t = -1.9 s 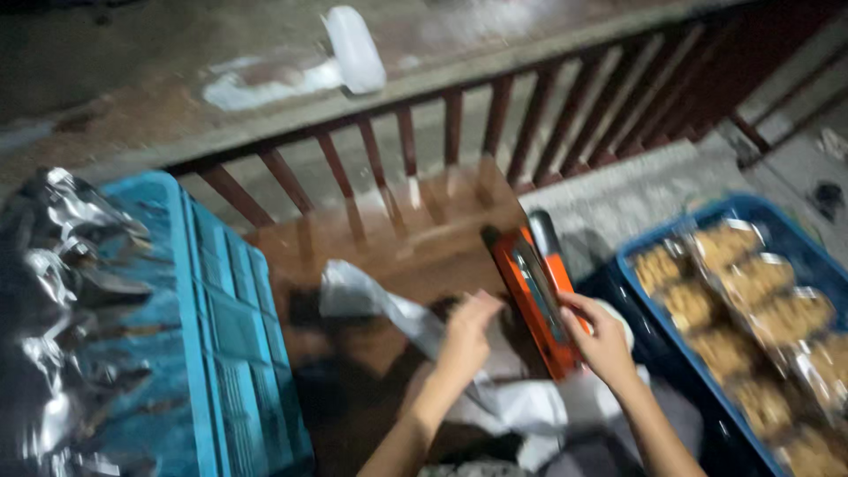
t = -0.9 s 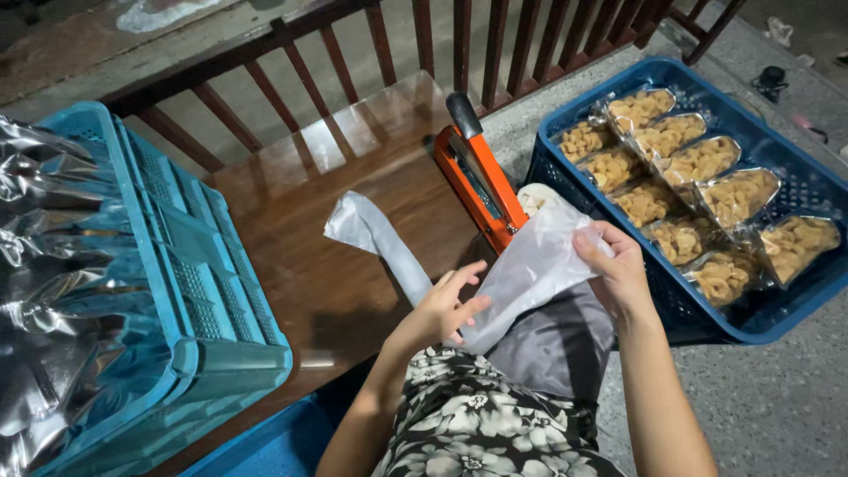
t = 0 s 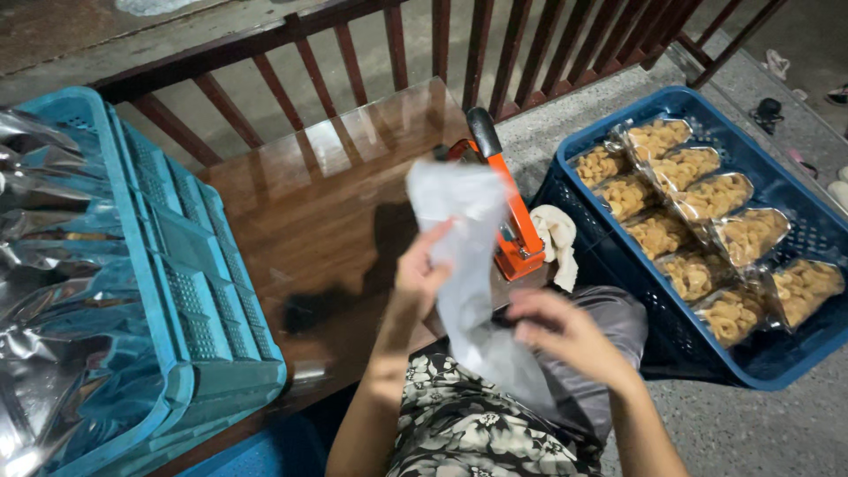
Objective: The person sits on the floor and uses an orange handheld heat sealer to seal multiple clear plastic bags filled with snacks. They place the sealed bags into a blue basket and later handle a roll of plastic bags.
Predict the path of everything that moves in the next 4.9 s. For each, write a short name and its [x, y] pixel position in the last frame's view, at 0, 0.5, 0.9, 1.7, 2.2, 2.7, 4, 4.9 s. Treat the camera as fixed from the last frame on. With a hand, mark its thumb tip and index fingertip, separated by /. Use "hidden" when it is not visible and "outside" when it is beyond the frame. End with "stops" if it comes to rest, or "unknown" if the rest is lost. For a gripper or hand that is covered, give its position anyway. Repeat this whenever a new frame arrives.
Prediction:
translucent white plastic bag: [466, 272] [516, 256] [509, 290] [496, 289] [505, 290] [491, 283] [501, 266] [434, 276]
left hand: [447, 268]/[449, 226] [459, 270]/[467, 233] [460, 285]/[474, 266] [405, 247]/[410, 249] [410, 253]/[418, 248] [310, 245]/[299, 235] [365, 241]/[368, 222] [368, 278]/[363, 270]
right hand: [520, 335]/[512, 308] [550, 253]/[547, 238] [520, 278]/[530, 268] [584, 253]/[572, 249] [609, 253]/[593, 256] [677, 242]/[666, 248] [500, 274]/[496, 240] [443, 320]/[423, 309]

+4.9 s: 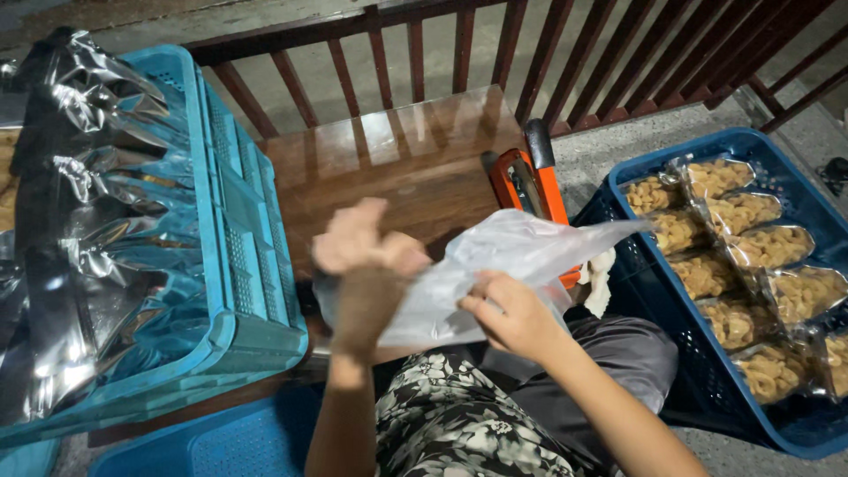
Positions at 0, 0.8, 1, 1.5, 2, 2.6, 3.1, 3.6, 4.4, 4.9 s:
translucent white plastic bag: [477, 272] [410, 287] [437, 292] [511, 268] [491, 267] [520, 279] [531, 290] [490, 287] [502, 252] [504, 253]
left hand: [414, 263]/[411, 254] [277, 205]/[290, 206] [379, 229]/[393, 227] [354, 271]/[366, 259] [314, 268]/[312, 267] [338, 285]/[358, 278] [371, 311]/[387, 305] [335, 324]/[332, 301] [332, 301]/[338, 266] [348, 312]/[347, 255]
right hand: [480, 315]/[464, 301] [498, 333]/[510, 309] [488, 296]/[513, 255] [670, 207]/[672, 218] [655, 247]/[654, 203] [710, 233]/[695, 199] [699, 213]/[700, 188] [660, 219]/[661, 190] [670, 185]/[647, 157] [658, 188]/[666, 159]

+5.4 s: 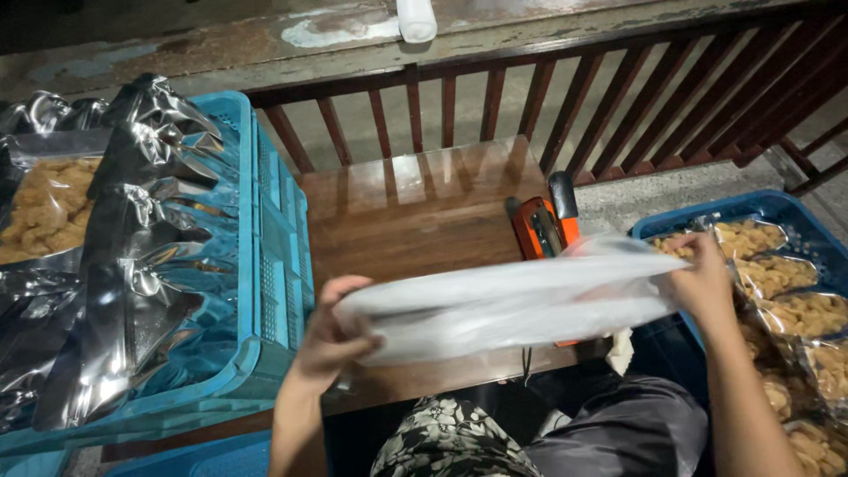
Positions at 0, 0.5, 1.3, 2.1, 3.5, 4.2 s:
translucent white plastic bag: [510, 305] [496, 293] [500, 291] [523, 296] [427, 316] [440, 306]
left hand: [371, 335]/[362, 279] [312, 300]/[319, 260] [346, 314]/[326, 255] [358, 308]/[356, 273] [349, 319]/[347, 299] [404, 319]/[405, 305]
right hand: [659, 263]/[675, 248] [667, 282]/[662, 237] [667, 262]/[685, 226] [689, 273]/[689, 232] [518, 302]/[516, 286] [486, 323]/[492, 283]

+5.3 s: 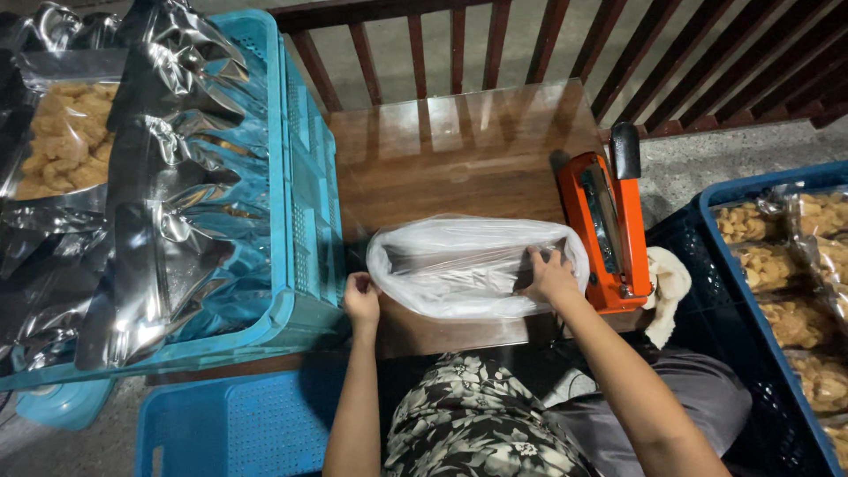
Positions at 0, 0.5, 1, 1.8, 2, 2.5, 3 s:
translucent white plastic bag: [474, 268] [476, 271] [480, 272] [495, 265] stops
left hand: [376, 281]/[370, 276] [436, 282]/[445, 266] [456, 289]/[455, 254] [516, 263]/[513, 251] [618, 266]/[621, 260] [816, 379]/[822, 375] [833, 378]/outside
right hand: [518, 299]/[531, 247] [517, 282]/[521, 254] [511, 299]/[517, 254] [619, 261]/[623, 247] [789, 303]/[794, 293] outside outside

